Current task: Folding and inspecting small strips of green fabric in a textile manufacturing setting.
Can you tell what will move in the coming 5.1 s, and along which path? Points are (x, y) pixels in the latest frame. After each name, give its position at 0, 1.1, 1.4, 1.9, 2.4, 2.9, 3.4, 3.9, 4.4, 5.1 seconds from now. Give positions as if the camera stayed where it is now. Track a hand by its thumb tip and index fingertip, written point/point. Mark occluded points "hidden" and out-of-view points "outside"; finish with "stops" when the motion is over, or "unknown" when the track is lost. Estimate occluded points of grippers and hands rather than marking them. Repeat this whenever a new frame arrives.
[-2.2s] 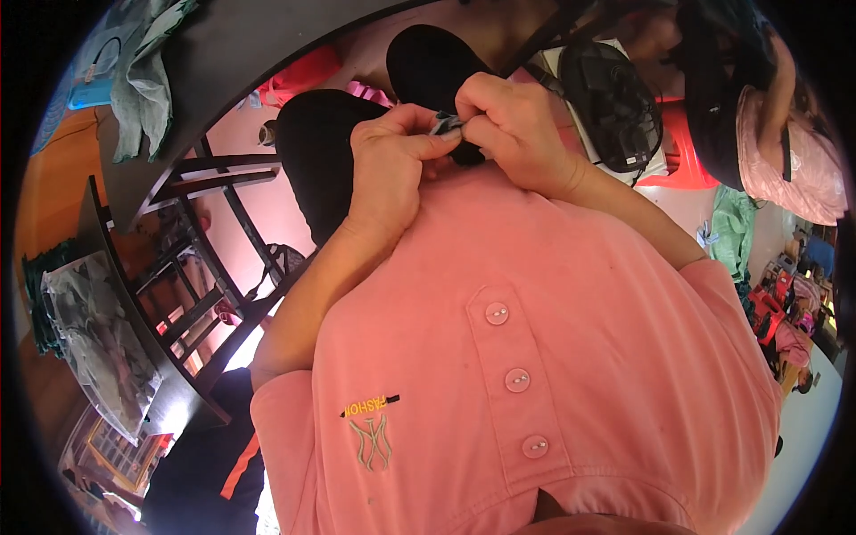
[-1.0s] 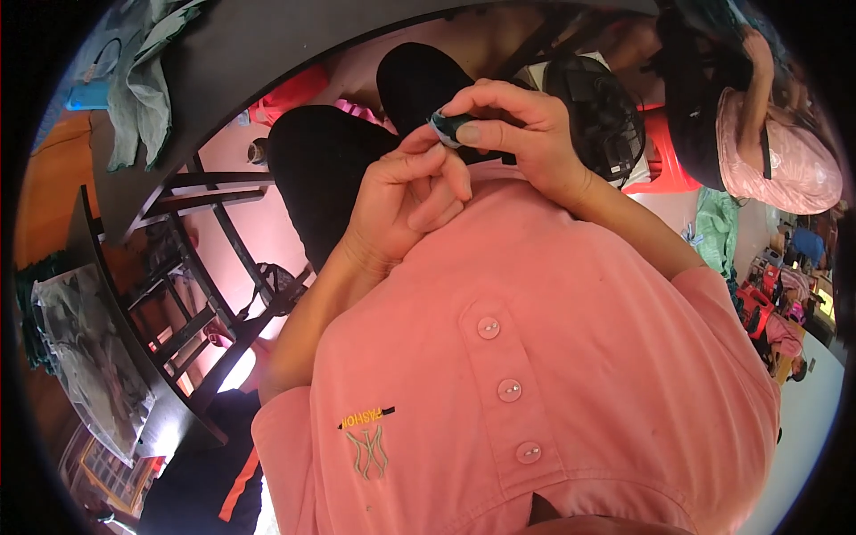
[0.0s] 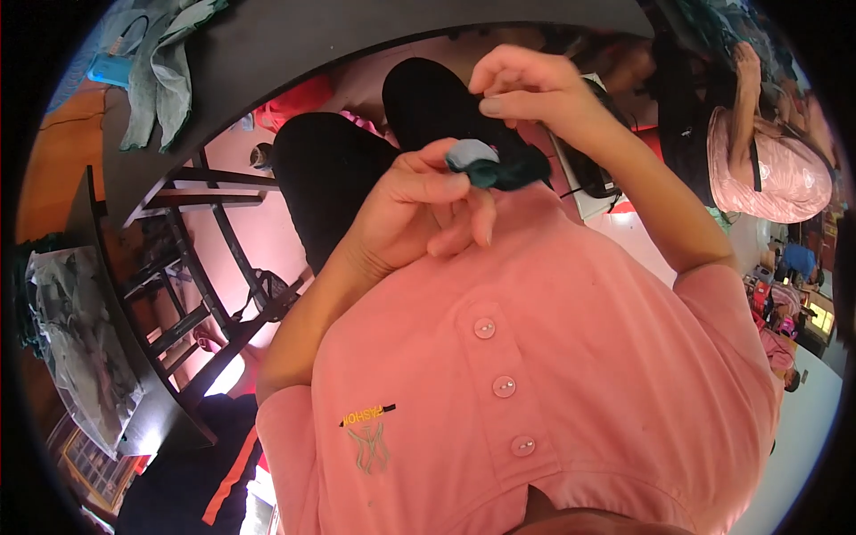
dark green velvet fabric strip: (492, 166) (442, 143) (430, 152) (326, 97) (301, 113) (306, 141) (405, 136) (460, 116) (446, 149) (427, 185)
left hand: (458, 179)/(490, 161) (453, 165)/(480, 156) (449, 166)/(461, 178) (307, 100)/(381, 129) (352, 115)/(362, 88) (379, 130)/(372, 104) (440, 216)/(434, 156) (330, 177)/(379, 132) (358, 216)/(388, 160) (360, 208)/(362, 195)
right hand: (489, 113)/(485, 99) (373, 131)/(370, 120) (363, 137)/(365, 128) (391, 139)/(389, 133) (381, 79)/(389, 78) (361, 110)/(381, 91) (486, 73)/(493, 75) (565, 85)/(560, 68) (516, 121)/(527, 108) (489, 168)/(487, 137)

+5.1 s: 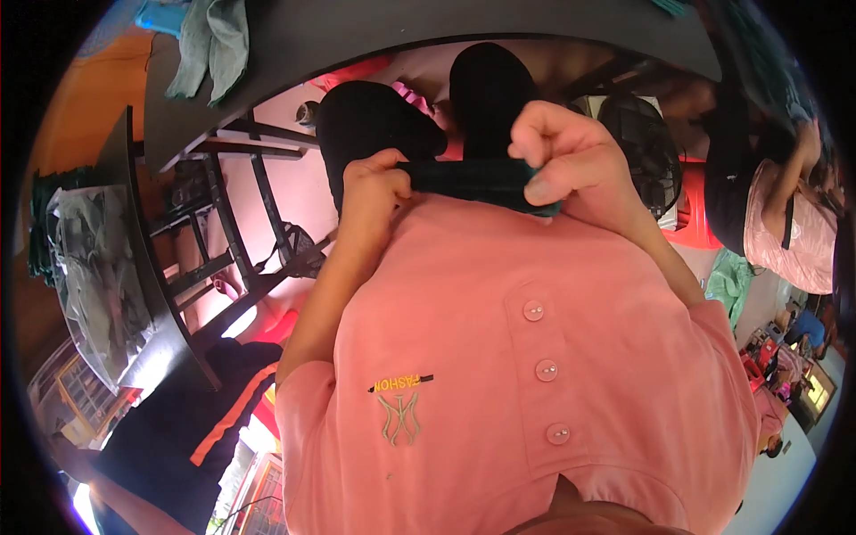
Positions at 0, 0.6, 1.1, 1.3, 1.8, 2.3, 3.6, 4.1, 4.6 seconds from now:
dark green velvet fabric strip: (475, 181) (457, 120) (490, 171) (486, 158) (499, 136) (490, 81) outside stops
green fabric strip with grey backing: outside outside outside outside outside outside (385, 105) (439, 114) (464, 110)
left hand: (405, 188)/(409, 176) (463, 133)/(468, 109) (480, 156)/(498, 138) (480, 162)/(499, 157) (447, 170)/(470, 163) (384, 119)/(412, 88) (372, 107)/(371, 108) (444, 143)/(433, 139) (449, 115)/(449, 92)
right hand: (539, 182)/(543, 152) (555, 182)/(510, 130) (477, 146)/(481, 123) (541, 98)/(540, 71) (529, 105)/(545, 91) (580, 43)/(585, 10) (421, 179)/(421, 154) (447, 122)/(452, 134) (474, 118)/(478, 124)

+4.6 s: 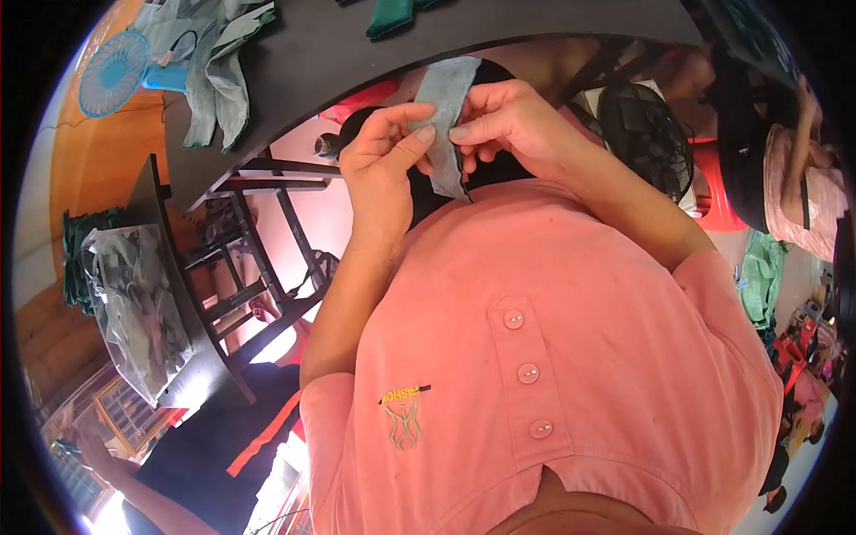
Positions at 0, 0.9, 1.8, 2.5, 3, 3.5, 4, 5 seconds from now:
green fabric strip with grey backing: (443, 126) (467, 114) (478, 128) (486, 117) (498, 107) (487, 129) (488, 143) (480, 138)
left hand: (431, 133)/(427, 111) (466, 139)/(459, 127) (468, 135)/(467, 129) (484, 115)/(482, 115) (491, 119)/(505, 93) (474, 126)/(492, 113) (487, 135)/(500, 127) (469, 136)/(483, 130)
right hand: (454, 132)/(460, 136) (477, 120)/(477, 129) (490, 129)/(500, 138) (500, 114)/(504, 123) (506, 120)/(509, 127) (502, 121)/(505, 120) (496, 146)/(503, 139) (509, 118)/(501, 121)

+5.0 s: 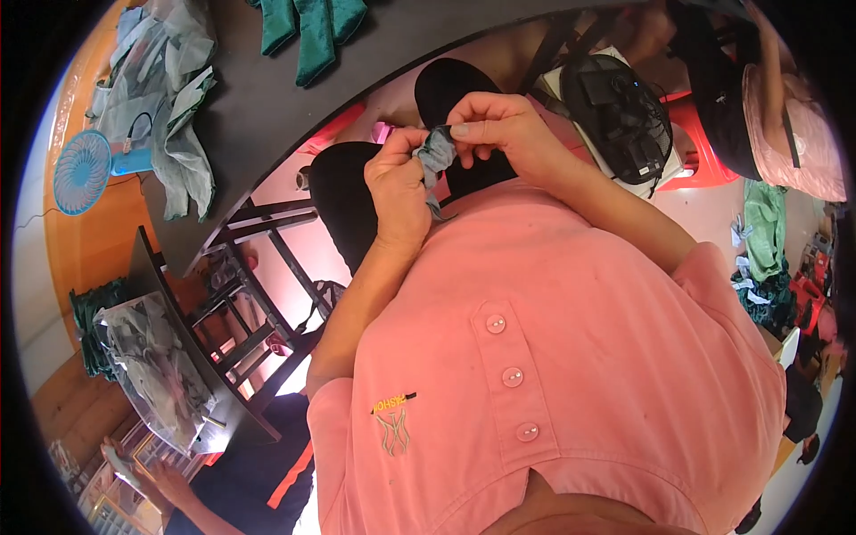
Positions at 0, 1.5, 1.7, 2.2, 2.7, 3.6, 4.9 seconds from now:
green fabric strip with grey backing: (435, 155) (431, 142) (437, 148) (430, 128) (451, 151) (438, 166) (409, 167)
left hand: (426, 154)/(439, 144) (424, 144)/(431, 129) (431, 145)/(433, 130) (425, 130)/(424, 120) (445, 143)/(451, 142) (412, 168)/(470, 198) (410, 170)/(438, 175)
right hand: (459, 129)/(453, 133) (441, 148)/(433, 131) (446, 134)/(441, 120) (434, 135)/(431, 110) (454, 138)/(447, 123) (372, 162)/(384, 149) (478, 185)/(472, 160)

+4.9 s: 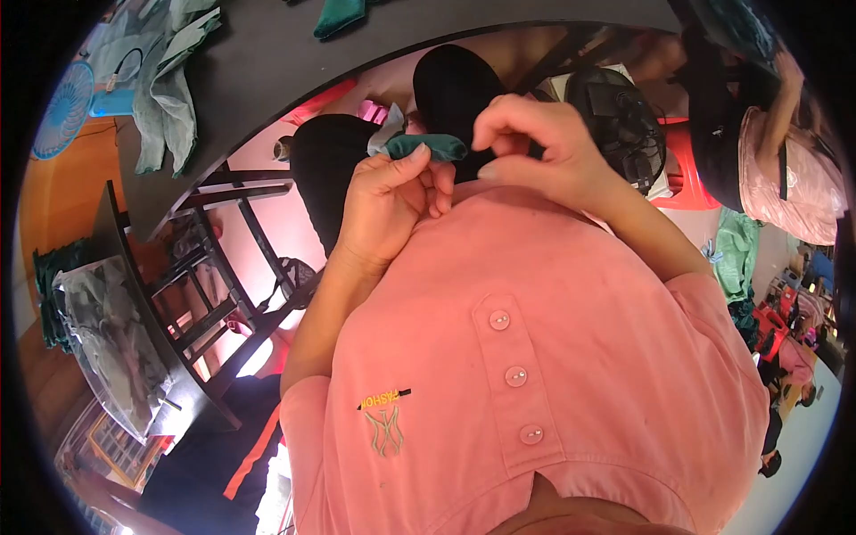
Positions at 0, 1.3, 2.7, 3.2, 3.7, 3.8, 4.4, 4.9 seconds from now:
green fabric strip with grey backing: (417, 144) (446, 148) (476, 134) (472, 139) (483, 145) (485, 140) (498, 179) (481, 122)
left hand: (419, 147)/(446, 158) (441, 177)/(447, 184) (466, 144)/(472, 131) (448, 122)/(459, 102) (460, 133)/(469, 123) (461, 136)/(471, 126) (480, 133)/(489, 114) (458, 122)/(463, 109)
right hand: (490, 174)/(490, 147) (469, 162)/(494, 171) (483, 179)/(504, 172) (493, 184)/(517, 179) (492, 214)/(520, 203) (500, 217)/(522, 208) (507, 132)/(511, 121) (488, 160)/(517, 159)

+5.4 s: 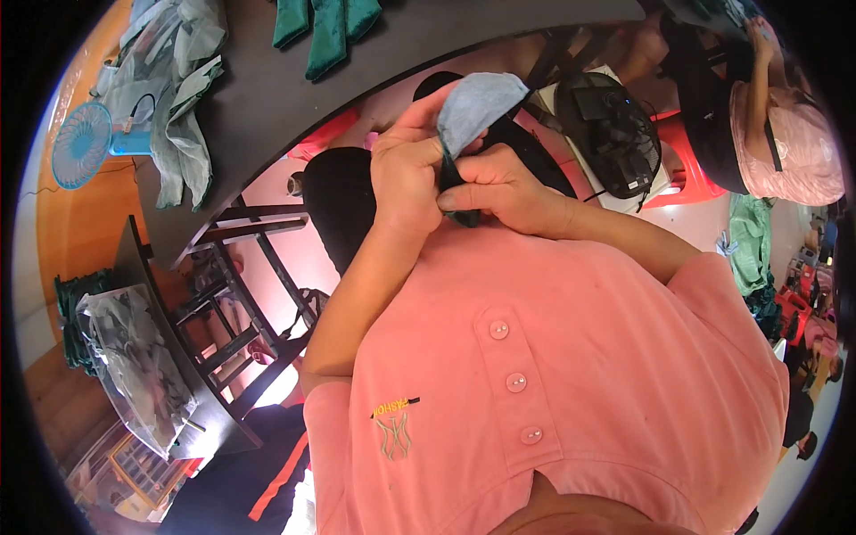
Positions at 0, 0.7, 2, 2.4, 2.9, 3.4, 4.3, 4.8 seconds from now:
green fabric strip with grey backing: (455, 150) (445, 161) (460, 167) (463, 163) (446, 159) (450, 165) (456, 170) (455, 171)
left hand: (457, 130)/(466, 105) (441, 163)/(451, 139) (453, 168)/(464, 155) (461, 172)/(472, 159) (443, 164)/(445, 150) (448, 169)/(453, 149) (445, 168)/(464, 154) (453, 172)/(469, 157)
right hand: (445, 202)/(466, 207) (459, 163)/(472, 169) (482, 151)/(484, 158) (477, 160)/(485, 161) (468, 169)/(474, 169) (477, 166)/(481, 162) (480, 151)/(475, 150) (478, 157)/(483, 149)

